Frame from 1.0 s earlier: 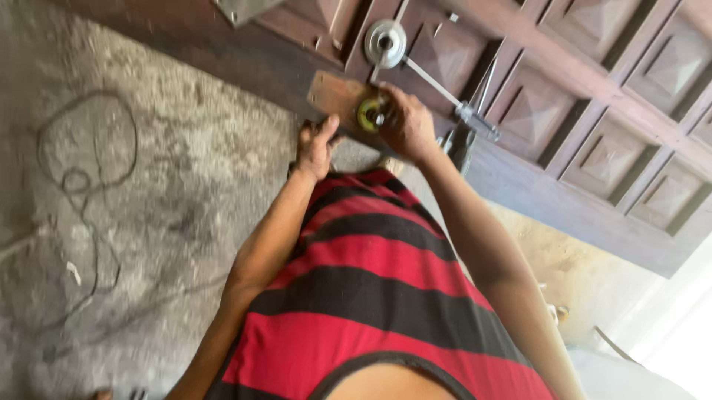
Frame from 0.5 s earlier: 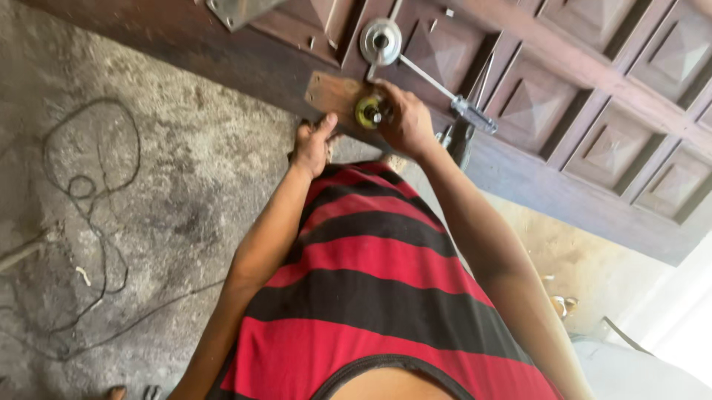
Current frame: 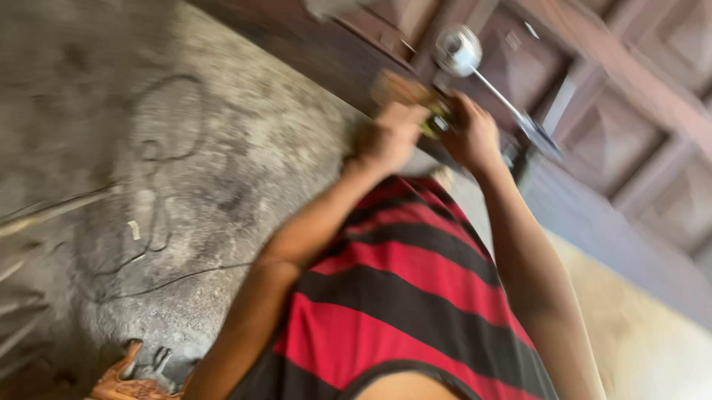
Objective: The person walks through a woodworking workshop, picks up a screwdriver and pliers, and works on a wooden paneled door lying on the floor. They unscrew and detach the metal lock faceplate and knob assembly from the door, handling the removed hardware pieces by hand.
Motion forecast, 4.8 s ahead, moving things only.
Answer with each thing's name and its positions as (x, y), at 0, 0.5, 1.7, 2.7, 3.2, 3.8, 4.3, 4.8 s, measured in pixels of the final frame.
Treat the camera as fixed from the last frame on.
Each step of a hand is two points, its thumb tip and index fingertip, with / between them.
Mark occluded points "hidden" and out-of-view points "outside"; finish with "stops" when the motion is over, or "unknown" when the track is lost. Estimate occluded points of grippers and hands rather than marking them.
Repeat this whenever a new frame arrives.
round brass lock mounting plate: (435, 119) (442, 115) (433, 120) (432, 122) (434, 79) hidden hidden hidden
left hand: (415, 125)/(416, 120) (428, 114)/(430, 107) (424, 117)/(421, 114) (426, 111)/(428, 102) (426, 68)/(426, 64) (381, 115)/(386, 121) (442, 120)/(444, 114) (443, 110)/(446, 105)
right hand: (445, 128)/(448, 98) (444, 124)/(447, 95) (443, 126)/(443, 99) (449, 120)/(447, 111) (457, 83)/(456, 71) (458, 113)/(457, 96) (442, 124)/(442, 114) (442, 123)/(441, 119)

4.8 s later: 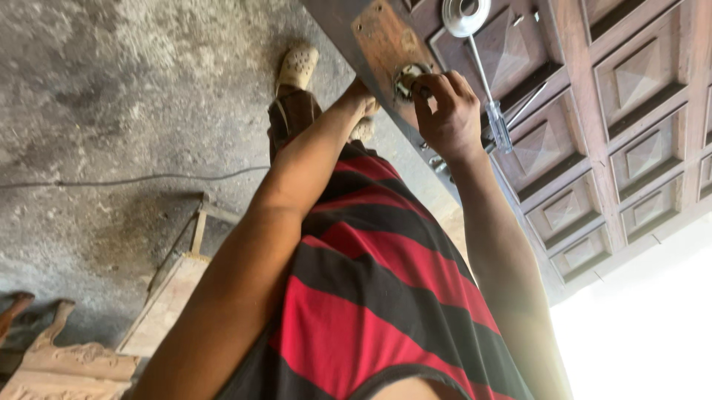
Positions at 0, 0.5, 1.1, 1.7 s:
screwdriver with clear handle: (489, 97) (489, 97) (470, 138) (457, 126)
left hand: (401, 62)/(405, 57) (385, 77)/(390, 74) (367, 110)/(370, 103) (373, 111)/(379, 100)
right hand: (419, 87)/(420, 84) (443, 107)/(469, 74) (469, 175)/(467, 147) (466, 160)/(452, 124)

